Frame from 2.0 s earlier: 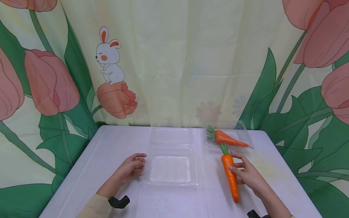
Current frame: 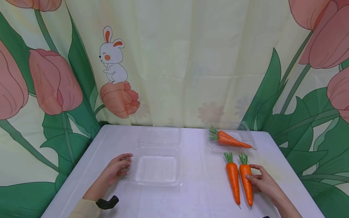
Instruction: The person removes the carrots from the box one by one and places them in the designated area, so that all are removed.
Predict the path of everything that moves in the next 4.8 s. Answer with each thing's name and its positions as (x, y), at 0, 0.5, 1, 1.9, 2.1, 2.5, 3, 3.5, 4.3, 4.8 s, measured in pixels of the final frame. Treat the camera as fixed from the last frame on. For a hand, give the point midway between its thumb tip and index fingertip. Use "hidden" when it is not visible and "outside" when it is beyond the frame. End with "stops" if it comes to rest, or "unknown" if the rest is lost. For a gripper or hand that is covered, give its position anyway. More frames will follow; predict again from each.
clear plastic clamshell box: (157, 158) (155, 158) (155, 158) (155, 158) (155, 158) (155, 158) (155, 158) (153, 158) (146, 158) (141, 158)
left hand: (132, 158) (131, 158) (130, 158) (147, 149) (159, 151) (176, 155) (184, 162) (182, 162) (174, 161) (169, 161)
right hand: (250, 172) (248, 172) (248, 173) (257, 169) (259, 166) (261, 156) (261, 149) (258, 147) (258, 147) (252, 147)

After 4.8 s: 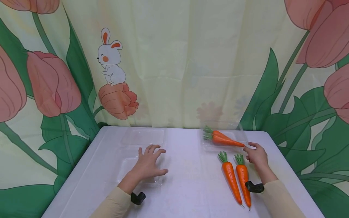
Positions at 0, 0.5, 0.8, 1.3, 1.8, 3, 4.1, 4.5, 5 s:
clear plastic clamshell box: (140, 159) (137, 159) (134, 159) (132, 159) stops
clear plastic clamshell box: (222, 137) (215, 137) (210, 137) (203, 137) (197, 139) (191, 149) stops
orange toy carrot: (224, 140) (216, 140) (210, 139) (204, 141) (197, 143) (192, 154) stops
orange toy carrot: (220, 136) (212, 135) (207, 135) (201, 136) (195, 138) (191, 149) stops
right hand: (251, 146) (241, 145) (235, 145) (228, 146) (222, 149) (218, 159) stops

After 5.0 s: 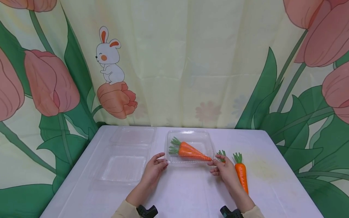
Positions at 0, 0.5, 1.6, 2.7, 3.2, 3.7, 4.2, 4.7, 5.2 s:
clear plastic clamshell box: (189, 148) (190, 149) (190, 150) (190, 151) (189, 155) (189, 157) stops
orange toy carrot: (190, 153) (190, 153) (192, 156) (192, 157) (191, 161) (190, 164) (191, 168) (189, 172) (189, 172)
orange toy carrot: (189, 148) (189, 148) (189, 151) (190, 152) (189, 155) (189, 158) (191, 161) (190, 164) (190, 164)
right hand: (218, 158) (218, 159) (218, 161) (218, 163) (218, 167) (218, 171) (221, 171) (225, 160) (226, 143)

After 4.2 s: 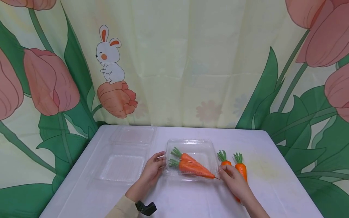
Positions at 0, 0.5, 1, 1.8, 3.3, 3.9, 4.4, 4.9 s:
right hand: (221, 172) (225, 160) (226, 144) (223, 129) (210, 140) (209, 143) (206, 144) (194, 158)

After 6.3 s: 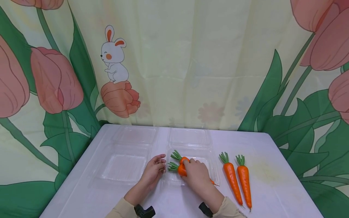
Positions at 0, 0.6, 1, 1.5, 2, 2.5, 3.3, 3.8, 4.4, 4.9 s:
orange toy carrot: (189, 173) (190, 172) (191, 167) (198, 165) (204, 165) (213, 166) (240, 172) (255, 178) (258, 181) (255, 180)
right hand: (185, 173) (185, 171) (188, 166) (192, 160) (201, 157) (212, 157) (241, 164) (256, 168) (259, 173) (256, 170)

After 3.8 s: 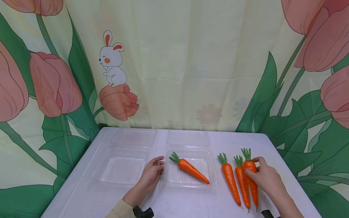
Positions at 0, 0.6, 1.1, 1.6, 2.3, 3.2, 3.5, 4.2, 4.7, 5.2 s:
right hand: (253, 168) (256, 173) (253, 170) (253, 168) (252, 165) (228, 160) (217, 160) (201, 163) (195, 169) (193, 171)

